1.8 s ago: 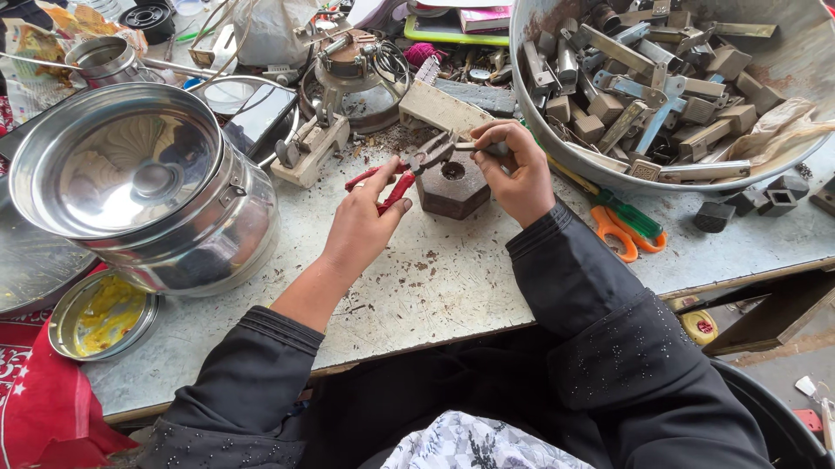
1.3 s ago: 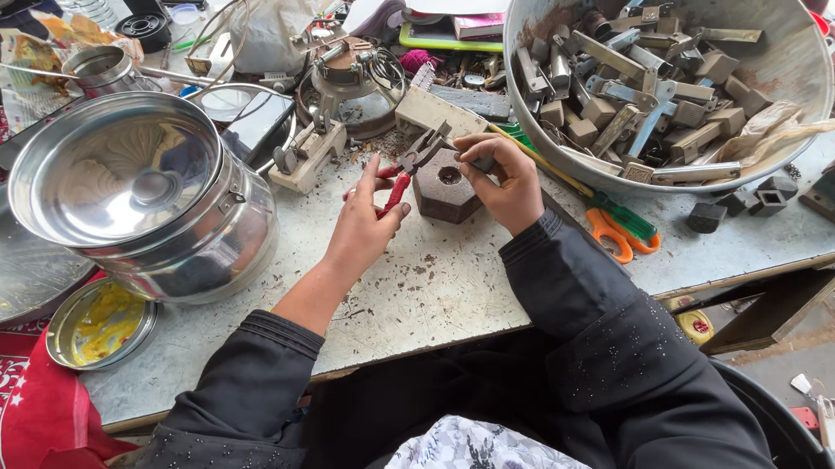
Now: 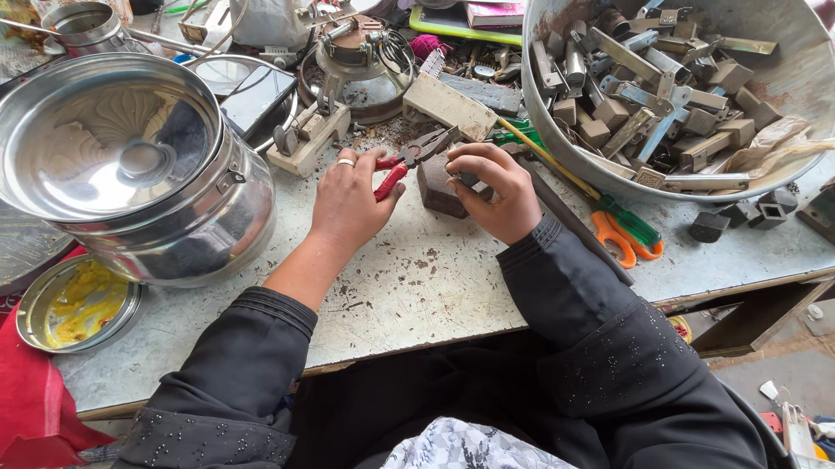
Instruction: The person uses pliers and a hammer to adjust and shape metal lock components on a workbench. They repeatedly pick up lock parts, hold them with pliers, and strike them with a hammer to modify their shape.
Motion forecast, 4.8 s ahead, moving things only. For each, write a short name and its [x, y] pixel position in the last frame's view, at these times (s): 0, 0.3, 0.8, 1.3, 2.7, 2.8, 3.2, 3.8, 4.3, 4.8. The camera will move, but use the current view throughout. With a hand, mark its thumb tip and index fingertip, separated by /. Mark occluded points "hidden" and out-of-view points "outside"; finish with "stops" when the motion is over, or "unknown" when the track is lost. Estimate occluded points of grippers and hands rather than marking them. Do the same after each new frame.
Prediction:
metal latch stem with flat bracket: [454, 147] [450, 148] [435, 161] [431, 169] [441, 172] stops
dark square latch head: [468, 177] [467, 177] [453, 187] [450, 195] [460, 191] stops
left hand: [403, 186]/[379, 149] [402, 194]/[376, 171] [380, 187]/[372, 169] [378, 187]/[372, 166] [391, 198]/[381, 150] [385, 194]/[382, 150] [379, 185]/[375, 172] [373, 185]/[375, 173] [374, 189]/[375, 175] [369, 182]/[370, 174]
right hand: [452, 183]/[452, 166] [451, 182]/[452, 168] [444, 208]/[444, 170] [448, 217]/[452, 171] [452, 207]/[458, 170] [453, 205]/[457, 170] [455, 210]/[458, 175] [456, 212]/[457, 177] [456, 210]/[457, 175] [453, 223]/[460, 158]

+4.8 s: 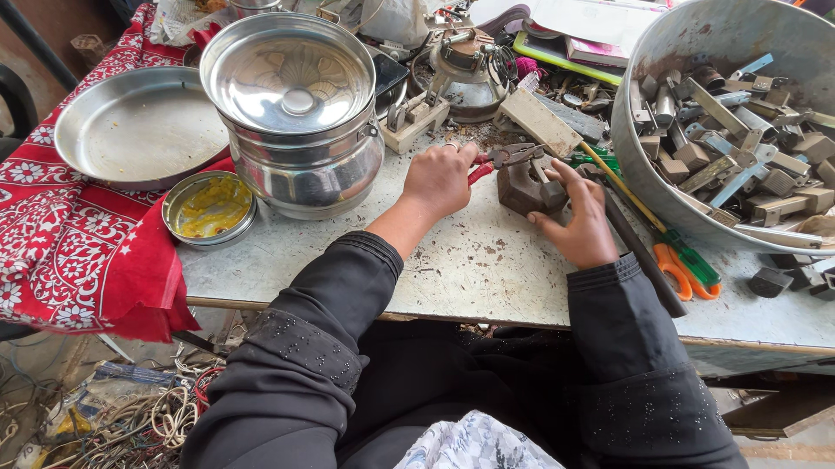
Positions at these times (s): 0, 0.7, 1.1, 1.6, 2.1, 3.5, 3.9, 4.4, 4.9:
left hand: [461, 167]/[464, 160] [463, 165]/[460, 154] [465, 168]/[462, 158] [463, 174]/[461, 160] [472, 178]/[462, 162] stops
right hand: [528, 220]/[552, 162] [529, 216]/[558, 168] [530, 208]/[562, 179] [535, 205]/[555, 184] [536, 204]/[555, 184] [617, 276]/[637, 257] [628, 272]/[645, 250] stops

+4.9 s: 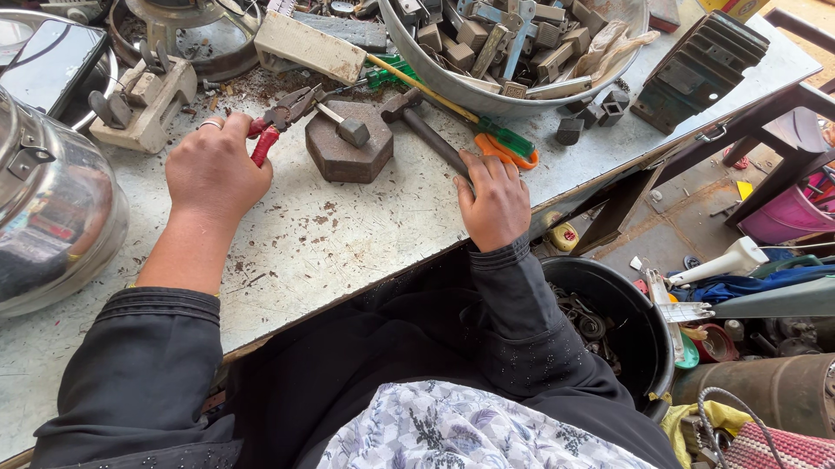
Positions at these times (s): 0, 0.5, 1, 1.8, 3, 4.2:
claw hammer: [437, 141] [437, 141] [437, 141] [437, 141] [459, 163] [454, 213]
left hand: [264, 148]/[246, 136] [261, 156]/[243, 136] [260, 156]/[244, 135] [264, 149]/[242, 137] [267, 144]/[248, 133] [268, 132]/[243, 136]
right hand: [454, 181]/[464, 152] [454, 181]/[462, 152] [453, 180]/[463, 151] [454, 179]/[461, 148] [492, 204]/[491, 177] [477, 252]/[480, 207]

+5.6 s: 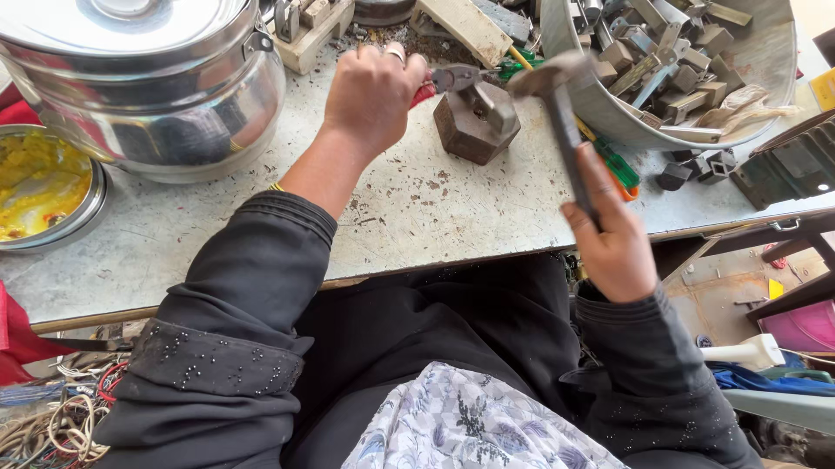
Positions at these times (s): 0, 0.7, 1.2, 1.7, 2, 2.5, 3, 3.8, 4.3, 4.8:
red-handled pliers: [428, 86] [433, 87] [438, 88] [433, 74] [434, 77] [434, 79] [436, 66] [446, 72] [436, 77] [439, 83]
claw hammer: [569, 137] [627, 105] [575, 143] [559, 134] [600, 203] stops
metal latch stem with flat bracket: [478, 94] [481, 94] [487, 98] [493, 45] [494, 47] [490, 73] [503, 43] [508, 58] [499, 62] [495, 63]
dark square latch head: [500, 119] [497, 124] [500, 128] [506, 41] [505, 40] [512, 95] [532, 88] [523, 97] stops
left hand: [397, 75]/[394, 84] [405, 84]/[423, 58] [432, 92]/[417, 75] [412, 105]/[419, 76] [414, 108]/[423, 78] [414, 101]/[421, 71] [425, 101]/[429, 63] [431, 108]/[434, 71] [423, 121]/[424, 83] [428, 125]/[428, 95]
right hand: [565, 208]/[582, 149] [650, 205]/[677, 134] [583, 219]/[595, 163] [566, 177]/[563, 141] [544, 165]/[568, 121] [509, 84]/[502, 95] [534, 96]/[527, 65] [523, 95]/[518, 75] [515, 99]/[511, 75] [518, 95]/[511, 78]

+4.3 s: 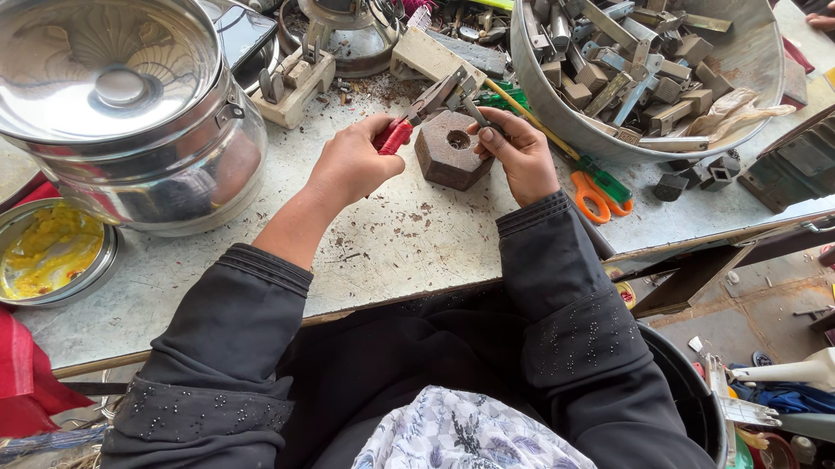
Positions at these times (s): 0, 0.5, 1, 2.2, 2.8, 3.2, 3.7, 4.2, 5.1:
red-handled pliers: [406, 122] [411, 127] [406, 126] [411, 138] [410, 127] [400, 130] [397, 128] [394, 126] [377, 115]
claw hammer: [588, 227] [588, 227] [588, 227] [588, 227] [546, 171] [561, 157] [631, 128] [603, 108] [532, 157]
metal latch stem with flat bracket: [468, 100] [467, 101] [465, 104] [476, 118] [478, 120] [466, 125] [459, 127] [457, 127] [438, 94]
dark square latch head: [492, 132] [495, 131] [497, 130] [519, 134] [492, 135] [473, 142] [466, 141] stops
left hand: [397, 164]/[396, 129] [404, 167]/[404, 138] [397, 151]/[402, 114] [403, 161]/[395, 143] [384, 140]/[390, 117] [383, 136]/[390, 115] [375, 130]/[384, 115] [376, 127]/[386, 111] [361, 138]/[358, 119]
right hand: [486, 133]/[480, 111] [489, 129]/[481, 113] [492, 126]/[483, 114] [516, 153]/[542, 117] [558, 220]/[569, 186] [567, 225]/[579, 184] [589, 219]/[645, 161] [586, 195]/[607, 151] [540, 207]/[544, 163]

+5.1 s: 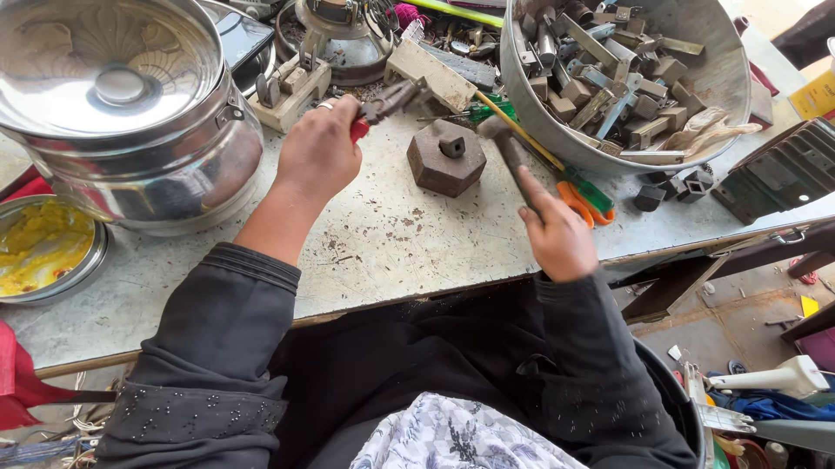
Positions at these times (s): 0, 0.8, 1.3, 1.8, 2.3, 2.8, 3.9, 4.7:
red-handled pliers: [365, 117] [378, 118] [376, 120] [380, 120] [373, 113] [361, 127] [360, 134] [367, 136]
metal latch stem with flat bracket: [425, 99] [427, 111] [427, 110] [431, 108] [413, 69] [392, 74] hidden hidden
dark square latch head: [451, 145] [463, 141] [659, 192] [670, 183] [686, 170] hidden hidden hidden
left hand: [350, 139]/[347, 120] [375, 145]/[373, 126] [380, 148]/[375, 129] [386, 147]/[380, 131] [396, 140]/[384, 128] [380, 146]/[379, 122] [375, 149]/[379, 119] [379, 156]/[388, 126]
right hand: [521, 209]/[525, 166] [469, 155]/[460, 133] [638, 204]/[667, 195] [655, 184]/[691, 171] [437, 110]/[445, 48] [425, 88]/[429, 72] [580, 85]/[571, 83] [573, 68]/[581, 78]

